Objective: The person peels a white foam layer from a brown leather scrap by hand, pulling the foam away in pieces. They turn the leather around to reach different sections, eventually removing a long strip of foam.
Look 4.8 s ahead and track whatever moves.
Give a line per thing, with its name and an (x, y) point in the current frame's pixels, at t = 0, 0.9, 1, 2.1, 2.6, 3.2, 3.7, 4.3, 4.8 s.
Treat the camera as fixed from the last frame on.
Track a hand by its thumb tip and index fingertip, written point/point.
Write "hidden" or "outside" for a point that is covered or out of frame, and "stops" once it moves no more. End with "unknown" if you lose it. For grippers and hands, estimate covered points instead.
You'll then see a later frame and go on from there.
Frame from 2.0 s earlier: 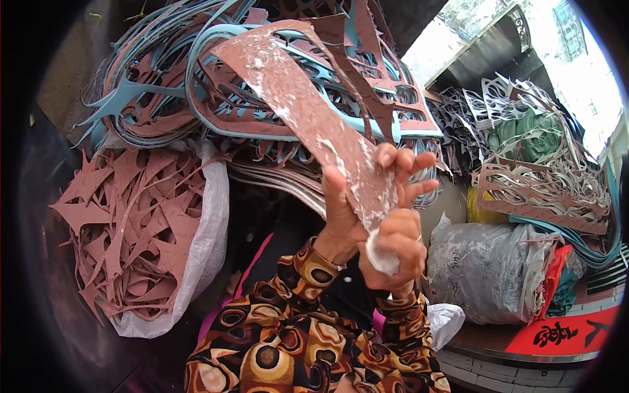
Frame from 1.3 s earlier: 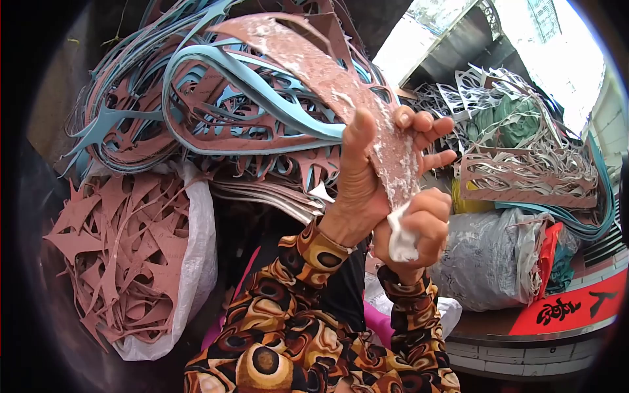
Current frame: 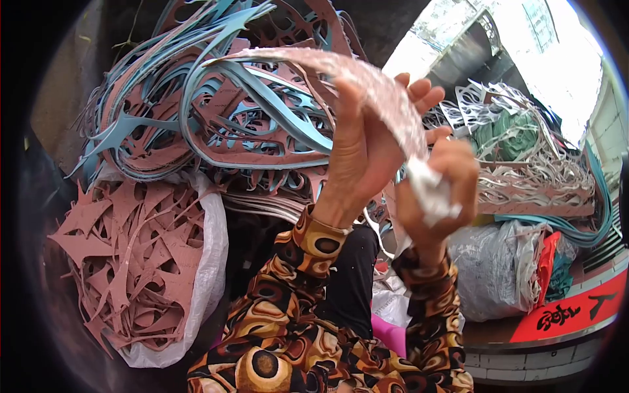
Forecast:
brown leather scrap: (364, 84) (362, 91) (359, 99) (340, 128) (340, 134) (345, 137) (354, 134) (357, 141) (362, 138)
white foam layer: (430, 193) (415, 153) (411, 164) (390, 248) (385, 255) (382, 269) (394, 254) (394, 270) (397, 266)
left hand: (330, 80)/(416, 81) (357, 115)/(394, 105) (359, 127)/(391, 118) (343, 182)/(376, 168) (340, 189)/(376, 177) (342, 178)/(374, 171) (348, 181)/(382, 169) (352, 180)/(379, 168) (353, 173)/(384, 161)
right hand: (416, 162)/(433, 161) (383, 141)/(404, 141) (379, 153)/(395, 144) (362, 212)/(383, 221) (359, 237)/(380, 233) (361, 243)/(377, 241) (371, 215)/(393, 222) (368, 241)/(387, 240) (378, 242)/(400, 239)

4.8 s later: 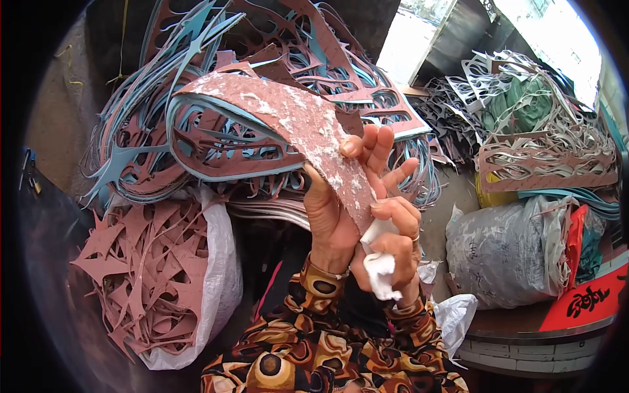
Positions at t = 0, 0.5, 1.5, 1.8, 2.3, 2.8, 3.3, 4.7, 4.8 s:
brown leather scrap: (314, 132) (323, 134) (343, 132) (347, 142) (346, 141) (351, 144) (360, 139) (383, 117) (399, 107)
white foam layer: (379, 269) (390, 273) (415, 268) (420, 269) (417, 279) (429, 288) (422, 269) (430, 271) (448, 260)
left hand: (299, 174)/(343, 153) (300, 180)/(357, 154) (328, 177)/(381, 188) (327, 178)/(377, 191) (332, 178)/(380, 196) (334, 185)/(381, 200) (343, 164)/(386, 183) (366, 129)/(405, 151) (378, 117)/(421, 138)
right hand: (358, 243)/(379, 239) (367, 240)/(386, 247) (384, 231)/(411, 217) (386, 237)/(411, 229) (379, 249)/(405, 237) (397, 259)/(417, 263) (389, 246)/(419, 222) (406, 240)/(432, 229) (425, 230)/(446, 222)

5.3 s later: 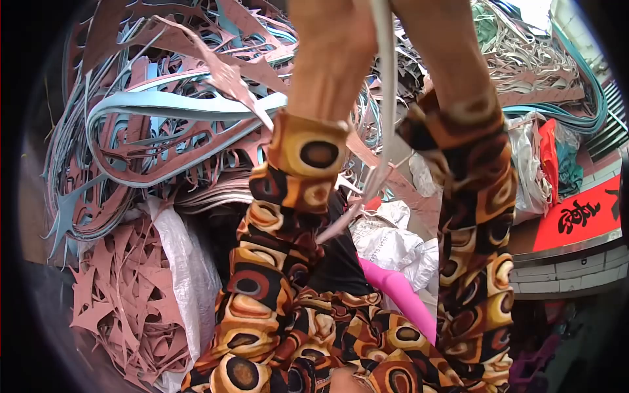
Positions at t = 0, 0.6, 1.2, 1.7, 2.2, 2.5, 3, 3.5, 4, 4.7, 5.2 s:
brown leather scrap: (383, 59) (241, 56) (225, 77) (201, 106) (202, 112) (199, 117) (206, 113) (205, 114) (211, 112) (214, 121) (211, 112)
white foam layer: (379, 171) (352, 125) (340, 180) (322, 229) (332, 230) (327, 233) (337, 240) (359, 285) (355, 250) (351, 266) (356, 272)
left hand: outside (224, 92)/(311, 51) (224, 121)/(282, 103) (214, 168)/(278, 139) (219, 171)/(276, 149) (210, 168)/(275, 146) (223, 151)/(275, 143) (208, 147)/(261, 142) (206, 139)/(264, 132) (187, 153)/(257, 135) (189, 144)/(256, 130)
right hand: outside (285, 118)/(278, 75) (292, 176)/(303, 144) (284, 204)/(297, 179) (284, 215)/(304, 190) (278, 213)/(304, 184) (281, 209)/(313, 190) (313, 259)/(323, 263) (295, 229)/(328, 193) (310, 226)/(337, 219) (302, 227)/(316, 221)

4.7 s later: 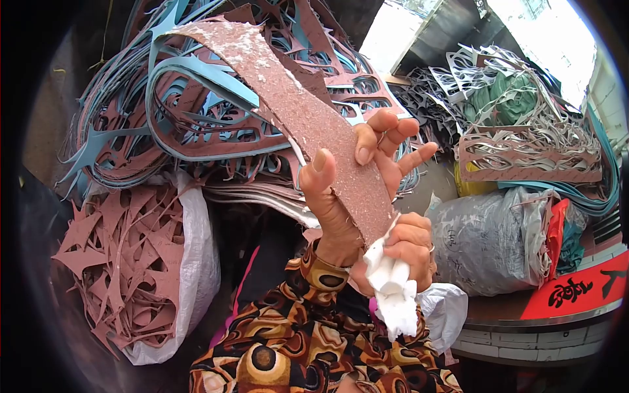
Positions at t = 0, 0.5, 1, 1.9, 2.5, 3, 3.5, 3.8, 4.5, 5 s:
brown leather scrap: (320, 133) (318, 124) (330, 103) (377, 140) (391, 134) (408, 129) (390, 121) (388, 121) (400, 126) (402, 120)
white foam layer: (393, 288) (393, 294) (386, 286) (428, 278) (433, 270) (436, 269) (415, 268) (421, 267) (425, 270) (418, 265)
left hand: (300, 153)/(359, 162) (308, 146)/(361, 157) (328, 109)/(370, 134) (354, 90)/(383, 87) (360, 56)/(381, 69) (387, 56)/(395, 56) (382, 154)/(397, 120) (378, 147)/(394, 137) (390, 130)/(399, 103) (394, 123)/(402, 100)
right hand: (370, 247)/(390, 247) (353, 247)/(375, 245) (358, 237)/(383, 232) (379, 259)/(403, 249) (382, 246)/(415, 230) (388, 236)/(413, 240) (373, 213)/(398, 216) (375, 232)/(398, 234) (382, 235)/(402, 237) (382, 234)/(399, 222)

